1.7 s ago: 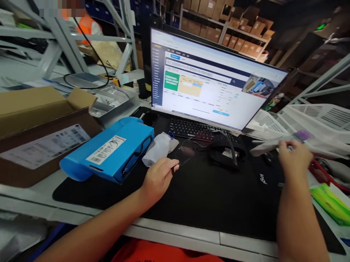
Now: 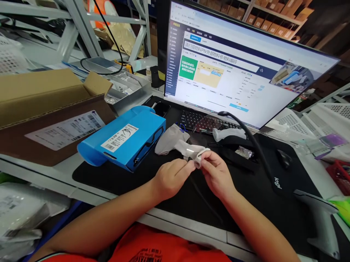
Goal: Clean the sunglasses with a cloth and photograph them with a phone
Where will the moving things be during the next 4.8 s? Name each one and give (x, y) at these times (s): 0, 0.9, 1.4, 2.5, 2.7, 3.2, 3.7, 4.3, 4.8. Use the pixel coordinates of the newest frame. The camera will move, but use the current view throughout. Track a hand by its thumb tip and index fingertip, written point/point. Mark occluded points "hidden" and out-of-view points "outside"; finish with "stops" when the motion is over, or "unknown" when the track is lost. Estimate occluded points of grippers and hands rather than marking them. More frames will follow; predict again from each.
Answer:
black-framed sunglasses: (202, 142) (203, 148) (203, 155) (191, 152) (192, 154) (189, 157) (182, 158) (180, 154) (183, 155)
light grey cleaning cloth: (196, 154) (199, 166) (199, 177) (182, 164) (185, 162) (184, 165) (179, 165) (173, 162) (175, 171)
left hand: (189, 168)/(195, 164) (197, 179)/(200, 174) (179, 160)/(195, 145) (180, 143)/(194, 157) (180, 145)/(193, 156) (182, 146)/(191, 159) (180, 145)/(189, 158) (175, 141)/(182, 151) (177, 141)/(181, 156)
right hand: (203, 158)/(201, 163) (195, 161)/(210, 168) (203, 170)/(212, 171) (187, 178)/(174, 176) (186, 170)/(178, 168) (183, 177)/(173, 176) (181, 177)/(171, 176) (173, 170)/(166, 167) (178, 176)/(172, 178)

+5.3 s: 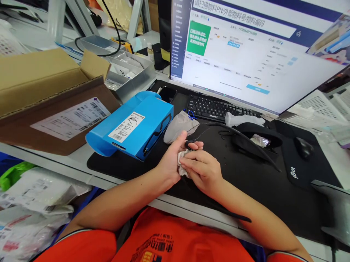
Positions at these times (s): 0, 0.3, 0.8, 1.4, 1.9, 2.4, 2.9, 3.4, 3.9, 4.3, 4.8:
black-framed sunglasses: (196, 146) (196, 145) (197, 145) (197, 146) (198, 146) (195, 145) (187, 137) (189, 137) (193, 141) (196, 145) (194, 141)
light grey cleaning cloth: (183, 162) (188, 165) (189, 159) (183, 165) (184, 171) (186, 165) (207, 169) (208, 153) (204, 160) (197, 168) (211, 153)
left hand: (186, 127)/(192, 144) (186, 127)/(191, 144) (192, 131)/(199, 150) (187, 131)/(196, 148) (187, 131)/(195, 148) (185, 131)/(195, 146) (173, 120)/(188, 136) (168, 122)/(191, 137) (175, 127)/(195, 148) (186, 137)/(201, 154) (178, 126)/(193, 147)
right hand: (186, 164)/(176, 164) (190, 169)/(181, 169) (194, 162)/(184, 156) (188, 167)/(181, 166) (189, 170)/(179, 173) (190, 164)/(181, 165) (206, 161)/(202, 163) (212, 148)/(211, 149) (209, 155)/(207, 155) (192, 171)/(206, 166) (210, 146)/(219, 154)

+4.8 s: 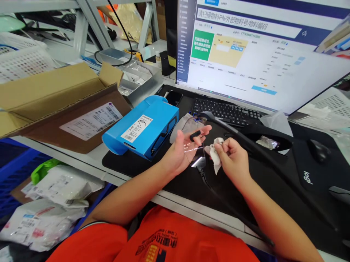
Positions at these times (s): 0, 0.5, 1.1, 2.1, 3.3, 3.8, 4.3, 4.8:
black-framed sunglasses: (197, 141) (189, 130) (200, 131) (242, 146) (225, 146) (226, 149) (224, 144) (226, 144)
light grey cleaning cloth: (215, 154) (229, 160) stops
left hand: (182, 127)/(196, 147) (169, 116)/(187, 135) (174, 119)/(204, 129) (218, 139)/(225, 122) (205, 138)/(210, 130) (208, 142)/(212, 134) (205, 138)/(209, 132) (205, 135)/(210, 128)
right hand: (214, 147)/(223, 155) (245, 179)/(241, 172) (242, 153)/(241, 149) (288, 142)/(271, 144) (255, 141)/(244, 141) (266, 144)/(253, 138) (294, 144)/(290, 137) (306, 151)/(296, 147)

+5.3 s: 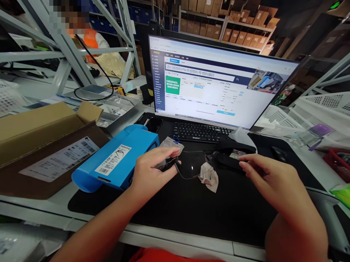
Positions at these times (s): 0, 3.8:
black-framed sunglasses: (196, 163) (197, 194)
left hand: (178, 159)/(180, 152) (196, 193)/(205, 204)
right hand: (243, 164)/(239, 161) (278, 230)/(287, 200)

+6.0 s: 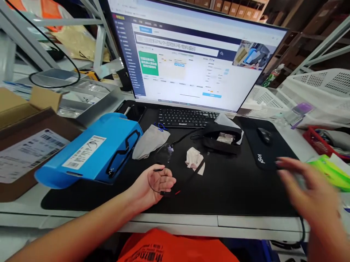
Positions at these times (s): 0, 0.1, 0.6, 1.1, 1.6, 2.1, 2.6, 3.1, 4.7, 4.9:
black-framed sunglasses: (165, 169) (167, 169) (165, 173) (167, 179) (168, 178) (164, 176) (164, 174) (161, 179) (160, 175) (160, 172)
light grey cleaning cloth: (195, 160) (195, 160) (184, 161) (165, 158) (170, 158) (168, 161) (175, 162) (163, 164) (167, 169) (176, 153)
left hand: (164, 170)/(170, 173) (167, 169)/(172, 175) (168, 172)/(170, 179) (173, 176)/(175, 184) (171, 175)/(175, 183) (168, 173)/(171, 181) (168, 172)/(172, 179) (169, 177)/(172, 188) (164, 172)/(169, 182) (164, 171)/(169, 180)
right hand: (279, 172)/(275, 160) (226, 175)/(219, 162) (191, 160)/(184, 155) (172, 160)/(163, 161) (174, 163)/(170, 157) (172, 168)/(167, 161) (178, 159)/(176, 158) (169, 168)/(161, 165) (171, 169)/(165, 167) (179, 161)/(171, 154)

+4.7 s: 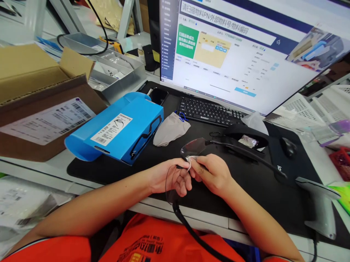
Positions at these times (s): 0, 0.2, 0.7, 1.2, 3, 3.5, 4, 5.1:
black-framed sunglasses: (184, 167) (184, 164) (183, 165) (184, 166) (204, 153) (204, 160) (207, 163) (211, 175)
light grey cleaning cloth: (190, 162) (201, 148) (196, 153) (190, 158) hidden (233, 190) (252, 185) (228, 173)
left hand: (188, 165)/(193, 177) (188, 164)/(193, 175) (187, 164)/(193, 175) (187, 164)/(193, 176) (186, 152)/(189, 148) (186, 157)/(192, 153) (189, 160)/(195, 156) (197, 175)/(211, 168)
right hand: (196, 164)/(189, 160) (204, 157)/(197, 148) unknown

